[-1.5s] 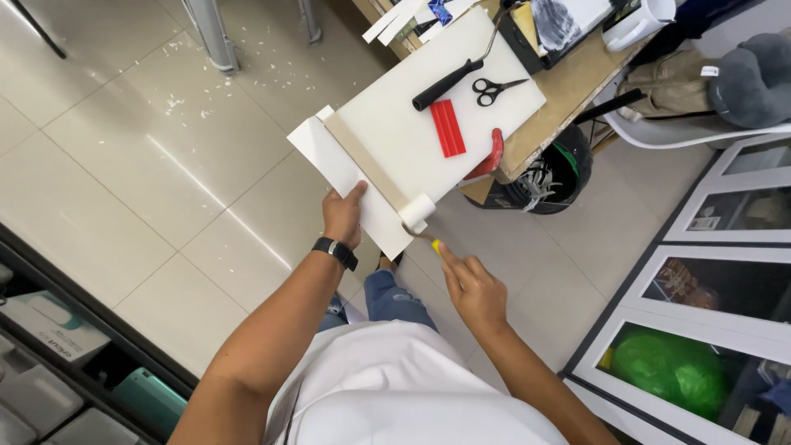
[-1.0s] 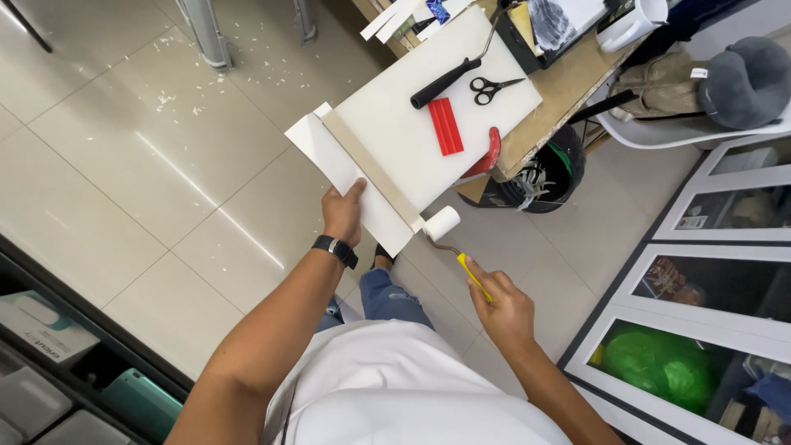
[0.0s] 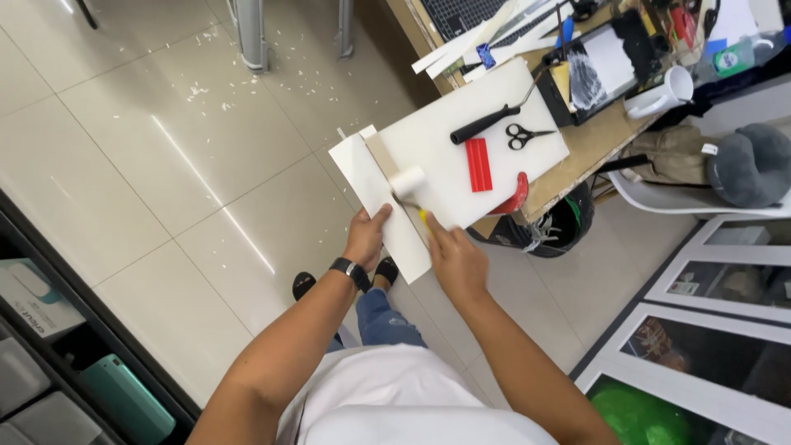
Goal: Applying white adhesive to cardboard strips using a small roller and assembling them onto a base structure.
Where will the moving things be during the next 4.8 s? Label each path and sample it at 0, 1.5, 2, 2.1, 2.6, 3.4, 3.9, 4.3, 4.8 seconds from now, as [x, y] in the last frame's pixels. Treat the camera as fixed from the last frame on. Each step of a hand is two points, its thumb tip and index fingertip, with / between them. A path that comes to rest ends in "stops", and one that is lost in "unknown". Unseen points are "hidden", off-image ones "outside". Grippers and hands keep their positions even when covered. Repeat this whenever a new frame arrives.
small roller with yellow handle: [415, 205] [385, 86] [377, 93] [369, 94] [339, 115] [349, 127] [353, 123] [401, 187] [487, 250]
white paper strip: [379, 208] [390, 207] [379, 192] [379, 192] [383, 201] [382, 205] stops
left hand: [389, 200]/[391, 200] [369, 149]/[360, 134] [310, 150]/[275, 130] [327, 151]/[291, 149] [396, 200]/[393, 189] [389, 197]/[386, 190] [389, 194]/[386, 190] [381, 192]/[382, 191] [375, 193]/[375, 190]
right hand: [431, 237]/[427, 215] [423, 209]/[420, 185] [423, 208]/[420, 185] [419, 205]/[417, 182] [408, 192]/[405, 168] [410, 193]/[406, 169] [398, 179]/[394, 155] [434, 247]/[430, 223] [465, 300]/[460, 281]

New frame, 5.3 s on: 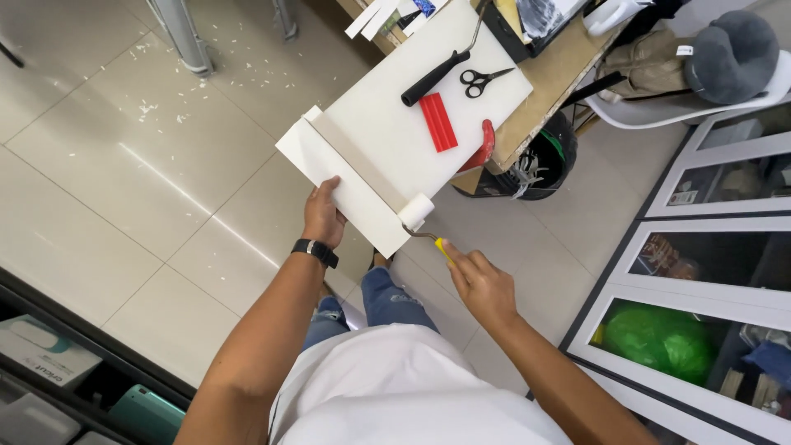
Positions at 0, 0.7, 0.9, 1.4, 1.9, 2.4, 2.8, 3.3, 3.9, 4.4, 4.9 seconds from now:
small roller with yellow handle: [428, 235] outside outside outside outside hidden hidden hidden hidden hidden hidden
red plastic squeegee: [438, 122] [438, 122] [438, 122] [435, 113] [394, 215] [351, 197] [354, 197] [356, 186] [416, 214] [436, 241] [384, 239]
white paper strip: [342, 187] [344, 183] [348, 179] [367, 156] [371, 162] [372, 162] [370, 164] [368, 156] stops
left hand: [336, 178]/[338, 175] [364, 181]/[357, 180] [369, 178]/[359, 184] [365, 172]/[370, 163] [370, 168]/[381, 154] [377, 163]/[379, 154] [377, 163]/[378, 154] [328, 175]/[366, 164] [331, 165]/[377, 150] [332, 164]/[378, 149] [340, 173]/[381, 151]
right hand: [453, 265]/[444, 248] [545, 42]/[557, 28] [531, 37]/[544, 24] [422, 128]/[448, 113] [429, 203]/[396, 204] [373, 172]/[350, 183] [383, 180]/[350, 181] [381, 172]/[349, 188] [410, 230]/[432, 217] [422, 253]/[451, 244] [400, 240]/[417, 234]

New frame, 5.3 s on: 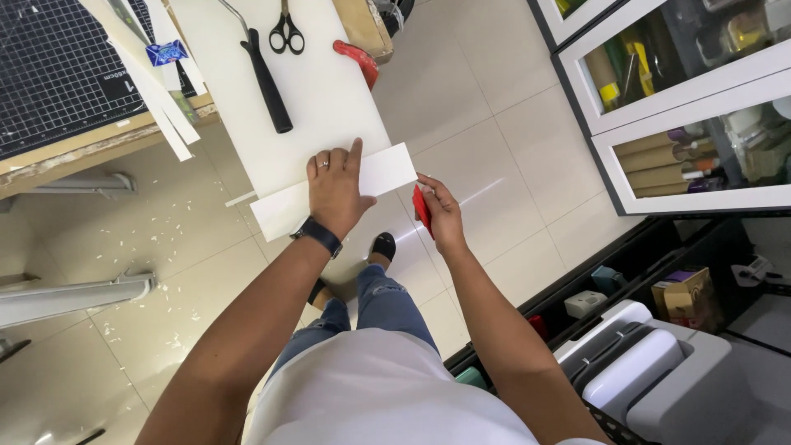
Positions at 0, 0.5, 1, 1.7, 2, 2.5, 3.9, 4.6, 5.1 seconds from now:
red plastic squeegee: [421, 209] [432, 192] [430, 191] [427, 187] [425, 189] [442, 172] [408, 168] [274, 214] [282, 224]
white paper strip: [334, 190] [331, 205] [327, 209] [326, 209] [324, 206] [322, 201] [324, 196] [343, 186] [340, 191]
left hand: [370, 202]/[356, 145] [371, 188]/[368, 194] [367, 192]/[365, 197] [364, 189]/[361, 193] [364, 186]/[362, 191] [379, 178]/[366, 176] [273, 257]/[214, 201] [310, 227]/[278, 207] [311, 225]/[281, 201]
right hand: [426, 188]/[414, 175] [425, 171]/[413, 169] [412, 176]/[408, 172] [409, 180]/[405, 173] [410, 178]/[406, 175] [434, 156]/[431, 155] [411, 188]/[423, 153] [294, 232]/[280, 197] [303, 228]/[272, 212]

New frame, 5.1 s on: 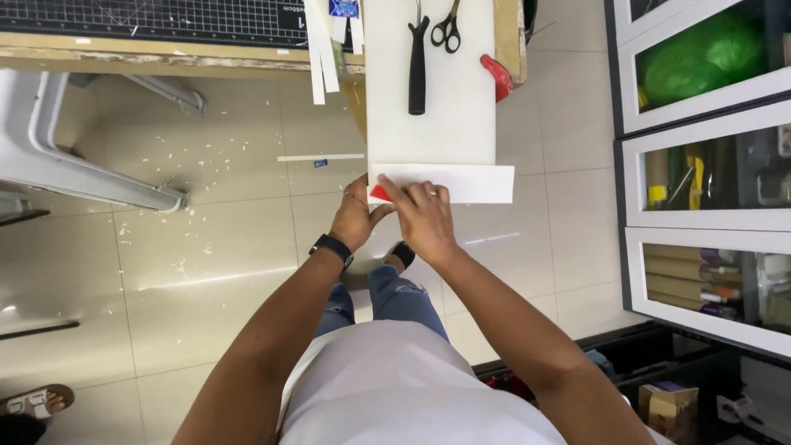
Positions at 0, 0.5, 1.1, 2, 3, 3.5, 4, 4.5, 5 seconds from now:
red plastic squeegee: [382, 193] [366, 179] [364, 186] [501, 185] [447, 178] [501, 185] [490, 173] [457, 177] [411, 171]
left hand: [399, 204]/[377, 173] [395, 205]/[378, 178] [394, 205]/[376, 178] [399, 209]/[377, 180] [398, 204]/[374, 185] [409, 210]/[387, 163] [449, 203]/[451, 185] [436, 201]/[433, 182] [394, 207]/[313, 174]
right hand: [396, 204]/[381, 178] [384, 186]/[363, 167] [385, 191]/[363, 175] [498, 205]/[518, 179] [452, 201]/[456, 175] [507, 199]/[504, 175] [502, 179]/[489, 159] [473, 182]/[453, 163] [425, 180]/[408, 151]

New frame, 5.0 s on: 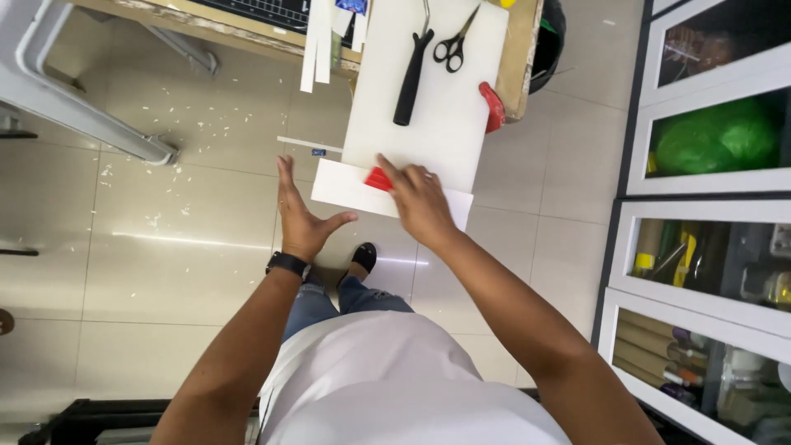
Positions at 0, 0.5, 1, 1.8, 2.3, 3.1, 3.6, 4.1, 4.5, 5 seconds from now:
red plastic squeegee: [379, 179] [366, 181] [339, 182] [340, 178] [328, 198] [386, 201] [351, 193] [406, 198] [463, 216] [461, 207]
white paper strip: [391, 194] [408, 201] [411, 204] [412, 202] [413, 204] [406, 202] [407, 201] [397, 196] [391, 194] [390, 195]
left hand: [355, 211]/[275, 159] [381, 219]/[362, 177] [373, 212]/[350, 179] [373, 215]/[351, 179] [369, 213]/[355, 182] [367, 215]/[350, 188] [357, 211]/[350, 193] [351, 212]/[335, 187] [348, 211]/[332, 186] [357, 212]/[337, 181]
right hand: [392, 192]/[380, 159] [378, 191]/[365, 165] [354, 192]/[336, 166] [353, 187]/[339, 162] [350, 208]/[333, 193] [389, 225]/[395, 214] [355, 210]/[364, 181] [411, 223]/[414, 195] [466, 228]/[469, 206] [470, 217]/[463, 196]

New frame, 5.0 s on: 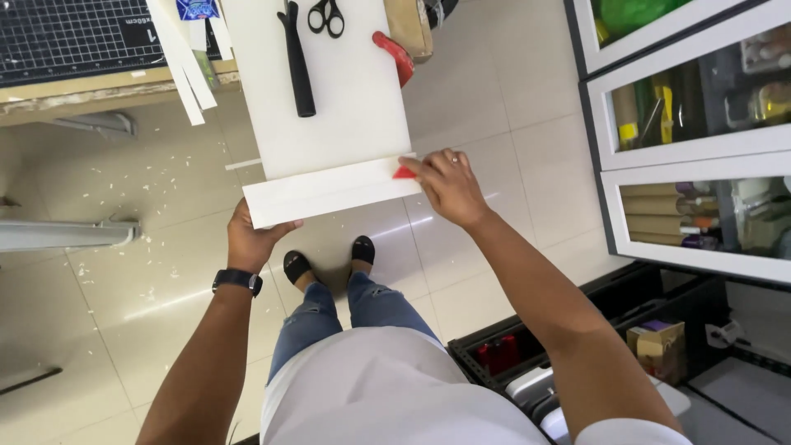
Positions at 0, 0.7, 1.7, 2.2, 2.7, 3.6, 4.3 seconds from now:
red plastic squeegee: [405, 172] [405, 169] [405, 136] [381, 174] [285, 195] [288, 203] [434, 181]
white paper strip: [331, 190] [335, 191] [337, 187] [345, 189] [351, 190] [361, 190] [350, 190]
left hand: [306, 222]/[274, 199] [395, 201]/[385, 188] [334, 219]/[297, 188] [329, 216]/[280, 185] [327, 218]/[289, 192] [312, 218]/[297, 203] [309, 222]/[290, 208]
right hand: [419, 178]/[402, 160] [420, 172]/[396, 154] [422, 146]/[407, 114] [397, 180]/[378, 160] [303, 201]/[278, 179] [297, 226]/[297, 207] [438, 201]/[446, 174]

